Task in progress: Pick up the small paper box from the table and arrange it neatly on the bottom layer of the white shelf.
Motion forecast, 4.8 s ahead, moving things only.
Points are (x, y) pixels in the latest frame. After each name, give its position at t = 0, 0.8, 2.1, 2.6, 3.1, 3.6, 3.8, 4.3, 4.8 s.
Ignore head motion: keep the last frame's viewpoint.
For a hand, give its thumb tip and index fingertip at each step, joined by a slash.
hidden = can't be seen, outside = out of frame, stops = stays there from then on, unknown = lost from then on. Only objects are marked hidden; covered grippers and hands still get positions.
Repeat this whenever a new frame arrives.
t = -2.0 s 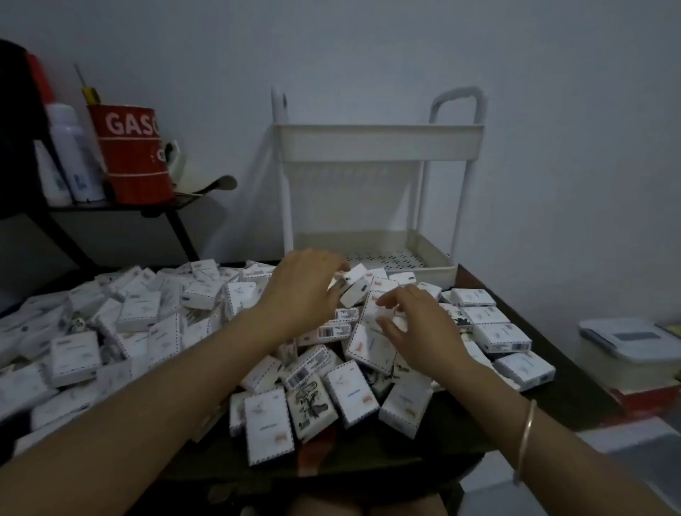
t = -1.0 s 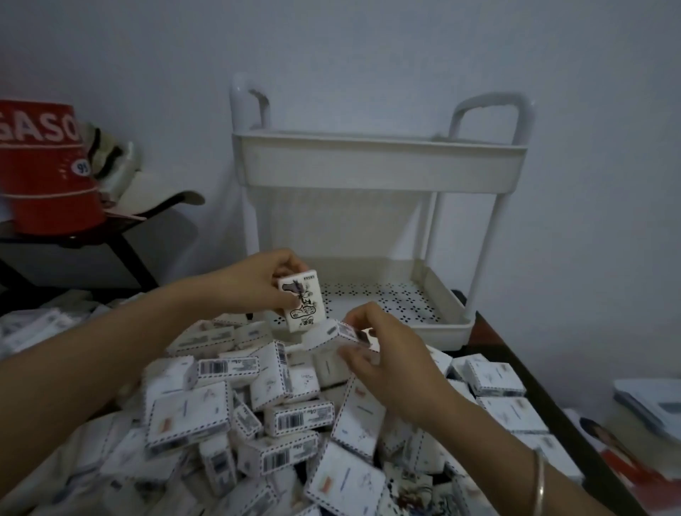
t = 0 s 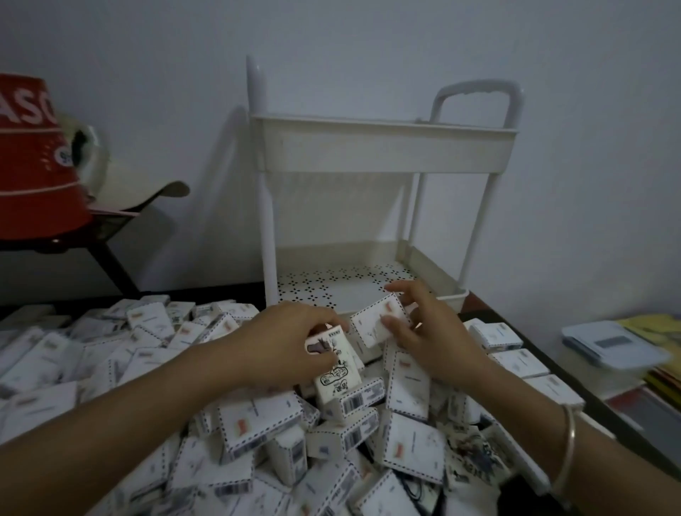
small white box with cartoon drawing: (334, 362) (325, 277) (311, 302) (303, 310) stops
small white box with airmail border: (378, 320) (376, 311) (345, 290) (330, 301) (324, 306) stops
small box with colorful cartoon: (470, 457) (470, 457) (470, 457) (470, 457) (470, 457) (470, 457) (470, 457) (474, 463) (491, 463)
small white box with airmail border: hidden hidden hidden hidden hidden (480, 388) (480, 388) (495, 398) (511, 389)
left hand: (338, 350)/(352, 333) (317, 276)/(311, 253) (294, 298)/(300, 296) (293, 299)/(290, 305) (304, 279)/(333, 283) (447, 370)/(457, 374) (507, 460)/(496, 422) (492, 482)/(465, 417) (508, 491)/(488, 421)
right hand: (382, 315)/(385, 282) (369, 306)/(377, 270) (342, 278)/(332, 264) (333, 301)/(316, 290) (338, 297)/(326, 282) (465, 339)/(455, 337) (503, 380)/(488, 381) (471, 409)/(457, 359) (490, 376)/(486, 339)

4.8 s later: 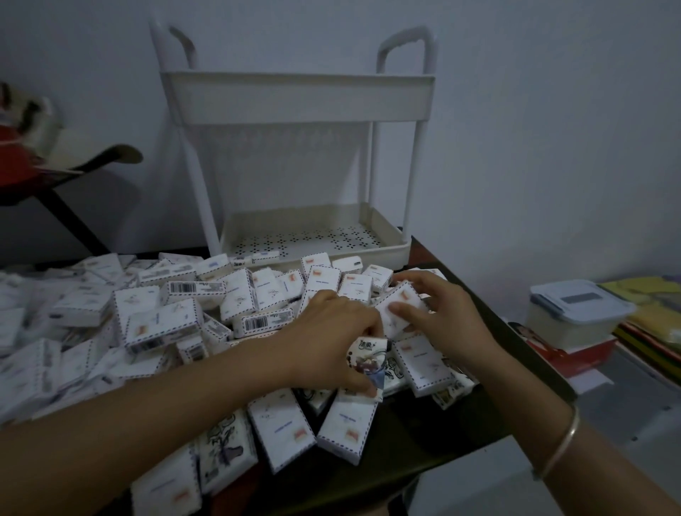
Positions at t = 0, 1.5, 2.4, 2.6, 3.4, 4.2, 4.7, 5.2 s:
small box with colorful cartoon: (365, 365) (255, 239) (243, 254) (242, 255) hidden hidden hidden hidden
small white box with airmail border: (400, 310) (296, 221) (272, 228) (264, 242) (266, 251) stops
small white box with cartoon drawing: (226, 450) (226, 450) (226, 450) (226, 450) (226, 450) (226, 450) (237, 455) (262, 427)
small box with green cartoon print: hidden hidden hidden hidden hidden (342, 376) (372, 381) (373, 373)
left hand: (384, 389)/(379, 337) (253, 242)/(265, 231) (246, 238)/(262, 234) (244, 238)/(253, 242) (241, 248)/(241, 251) (225, 400)/(233, 391) (242, 483)/(256, 415) (266, 438)/(270, 387)
right hand: (389, 302)/(391, 272) (297, 221)/(301, 198) (274, 233)/(264, 202) (271, 245)/(265, 227) (274, 244)/(260, 233) (297, 291)/(278, 276) (399, 377)/(373, 346) (377, 383)/(361, 335)

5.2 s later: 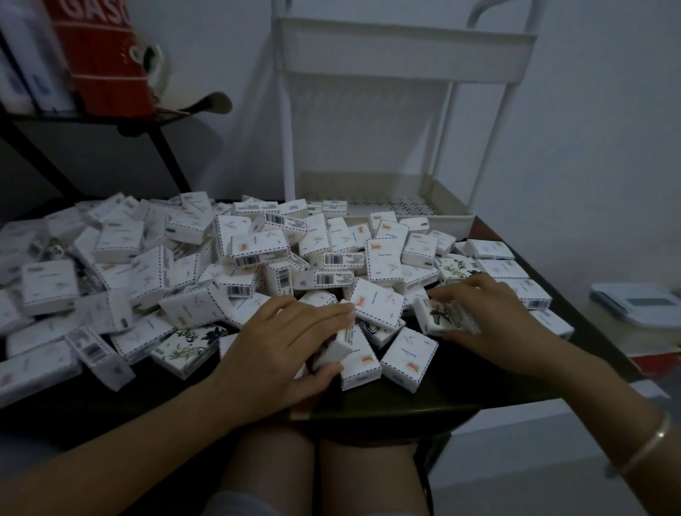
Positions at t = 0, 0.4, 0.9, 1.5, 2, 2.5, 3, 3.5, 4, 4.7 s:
small white box with cartoon drawing: (335, 346) (359, 309) (345, 219) (336, 146) (324, 141) (337, 163) (317, 197) (310, 206) (308, 197) (308, 197)
small box with green cartoon print: (442, 315) (433, 286) (431, 235) (387, 173) (368, 156) (367, 167) (354, 174) (341, 175) (309, 190) (308, 192)
left hand: (341, 352)/(348, 311) (362, 326)/(368, 279) (331, 236)/(344, 202) (334, 140)/(346, 140) (325, 152)/(332, 131) (326, 164)/(341, 149) (316, 200)/(317, 195) (312, 195)/(313, 202) (321, 174)/(314, 175) (357, 161)/(371, 172)
right hand: (435, 333)/(425, 288) (422, 305)/(430, 261) (410, 252)/(411, 220) (389, 181)/(383, 155) (368, 167)/(366, 161) (365, 175)/(363, 167) (354, 177)/(360, 169) (344, 174)/(345, 165) (314, 196)/(322, 200) (387, 180)/(371, 180)

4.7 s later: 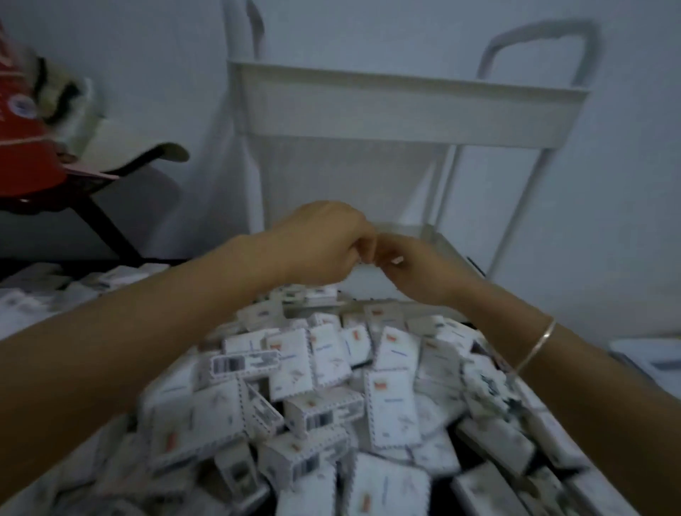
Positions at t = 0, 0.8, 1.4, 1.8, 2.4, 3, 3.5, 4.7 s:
small box with dark floral print: (490, 383) (501, 390) (466, 326) (361, 231) (312, 239) (284, 261) stops
small box with brown cartoon print: (545, 489) outside outside (486, 378) (379, 244) (314, 232) (284, 252) hidden
left hand: (349, 247)/(368, 258) (504, 412)/(505, 362) (475, 339)/(464, 316) (358, 237)/(351, 226) (298, 230)/(307, 218) (278, 263)/(277, 261) (293, 220)/(303, 222) (259, 224)/(286, 240)
right hand: (387, 258)/(365, 256) (558, 501)/(531, 458) (523, 505)/(503, 431) (459, 366)/(453, 321) (369, 248)/(378, 233) (311, 233)/(306, 223) (292, 252)/(282, 255) (286, 259)/(287, 263)

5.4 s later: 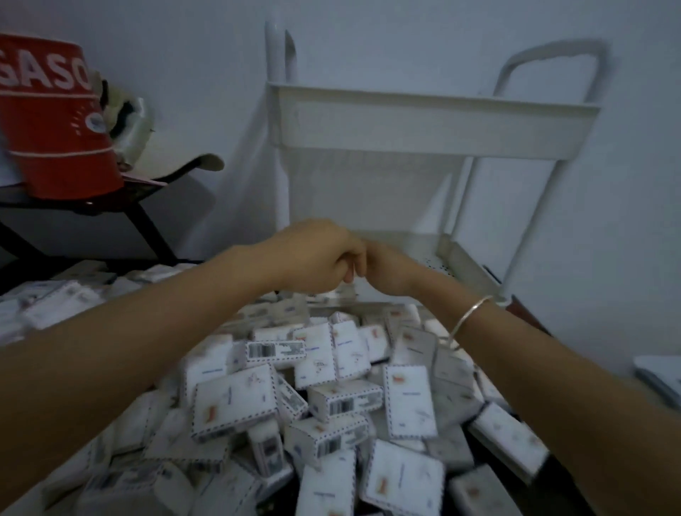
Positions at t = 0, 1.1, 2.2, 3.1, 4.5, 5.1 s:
small box with dark floral print: hidden (553, 400) (460, 336) (347, 218) hidden (304, 249)
small white box with leafy print: hidden (599, 407) (536, 373) (371, 238) hidden hidden
left hand: (343, 257)/(365, 271) (558, 459)/(536, 434) (437, 327)/(460, 312) (348, 224)/(357, 199) (309, 244)/(303, 247) (319, 220)/(320, 222)
right hand: (360, 259)/(347, 265) (562, 391)/(581, 389) (511, 368)/(535, 350) (369, 232)/(370, 213) (322, 244)/(322, 241) (322, 249)/(316, 256)

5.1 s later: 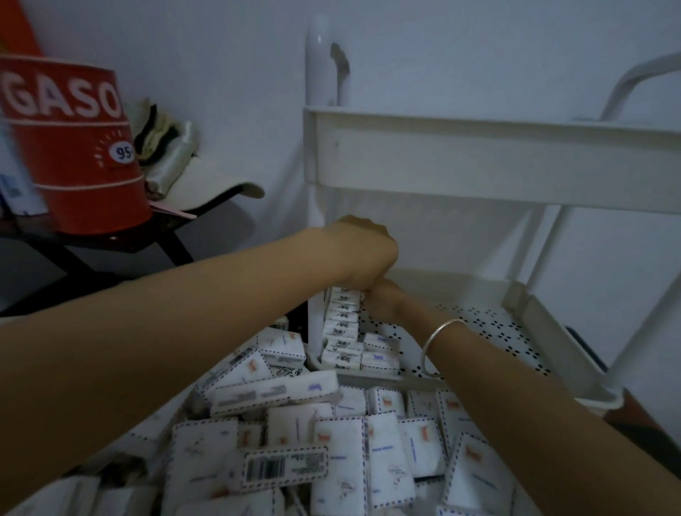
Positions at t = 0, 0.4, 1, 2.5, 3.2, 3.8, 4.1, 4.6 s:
small box with brown cartoon print: hidden hidden hidden hidden hidden outside outside (39, 351)
left hand: (366, 266)/(367, 267) (350, 276)/(381, 292) (298, 328)/(334, 355) outside outside outside outside outside
right hand: (367, 294)/(359, 302) (374, 305)/(376, 324) (381, 319)/(374, 307) outside outside outside outside/(1, 379) (12, 353)/(41, 314)

